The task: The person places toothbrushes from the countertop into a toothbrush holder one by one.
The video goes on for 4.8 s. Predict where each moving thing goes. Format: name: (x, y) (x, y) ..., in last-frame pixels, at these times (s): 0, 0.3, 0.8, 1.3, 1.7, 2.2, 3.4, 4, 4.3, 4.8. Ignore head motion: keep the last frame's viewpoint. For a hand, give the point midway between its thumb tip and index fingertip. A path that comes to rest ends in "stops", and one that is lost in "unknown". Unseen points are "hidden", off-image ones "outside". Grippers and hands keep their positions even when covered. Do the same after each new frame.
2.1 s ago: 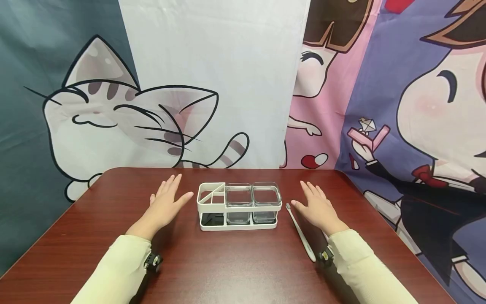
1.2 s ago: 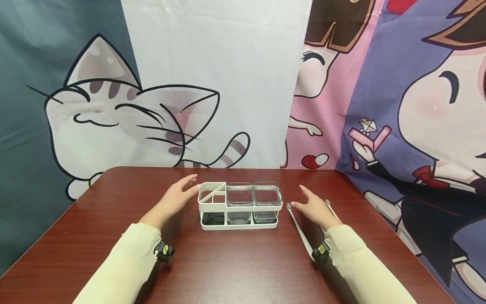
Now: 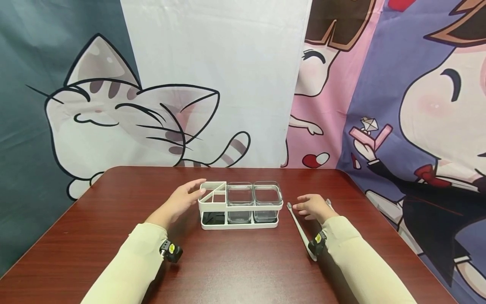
white toothbrush: (301, 232) (301, 232) (301, 232) (302, 232) (301, 232) (302, 229) (305, 215) (303, 200) (296, 193) (282, 179)
right hand: (296, 205) (294, 210) (292, 215) (292, 217) (292, 217) (292, 215) (298, 197) (301, 177) (296, 169) (284, 156)

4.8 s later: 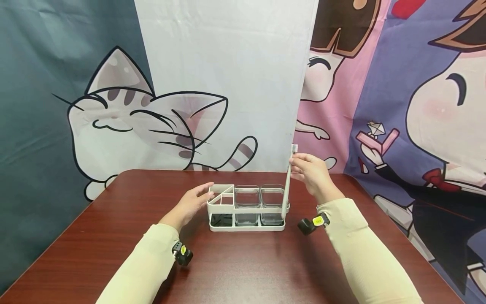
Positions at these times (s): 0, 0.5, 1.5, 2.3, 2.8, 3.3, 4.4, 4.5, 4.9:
white toothbrush: (288, 182) (270, 171) (241, 168) (231, 181) (230, 187) (230, 191) (231, 194) stops
right hand: (290, 159) (274, 149) (246, 151) (231, 167) (229, 174) (229, 179) stops

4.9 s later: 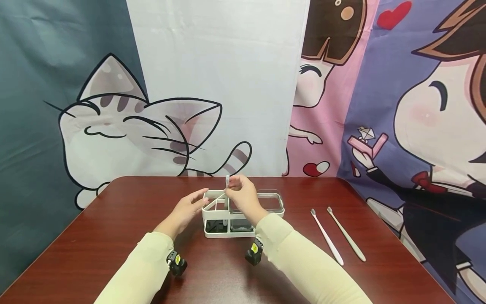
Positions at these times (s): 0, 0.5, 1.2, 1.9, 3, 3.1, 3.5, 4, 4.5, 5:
pink toothbrush: (327, 237) (327, 237) (327, 237) (327, 237) (327, 237) (327, 237) (327, 237) (327, 237) (327, 237) (320, 229)
right hand: (225, 187) (235, 185) (259, 183) (284, 182) (307, 192) (308, 193) (312, 198) (315, 206) (315, 211) (315, 216)

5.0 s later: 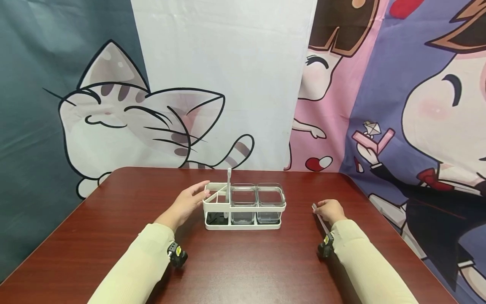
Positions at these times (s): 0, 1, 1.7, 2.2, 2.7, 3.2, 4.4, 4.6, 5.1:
pink toothbrush: (327, 231) (325, 230) (321, 224) (319, 214) (313, 203) (306, 201) (280, 187) (273, 185) (261, 178)
right hand: (317, 212) (318, 217) (316, 202) (314, 192) (312, 179) (307, 170) (289, 158) (285, 158) (276, 154)

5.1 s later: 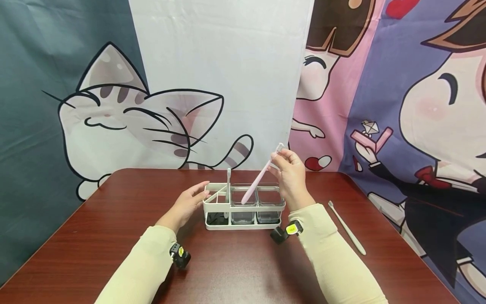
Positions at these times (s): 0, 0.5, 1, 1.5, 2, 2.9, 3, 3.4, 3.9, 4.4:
pink toothbrush: (260, 176) (251, 173) (242, 175) (235, 181) (230, 187) (228, 194) stops
right hand: (275, 153) (266, 153) (255, 156) (244, 161) (236, 169) (230, 179) stops

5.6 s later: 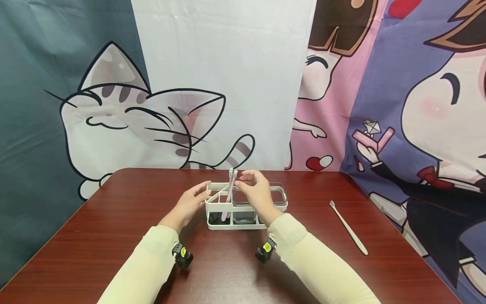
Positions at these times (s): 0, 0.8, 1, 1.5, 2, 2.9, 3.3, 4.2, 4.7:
right hand: (237, 179) (268, 181) (279, 178) (295, 179) (304, 185) (327, 189) (333, 193) (337, 204) (336, 206)

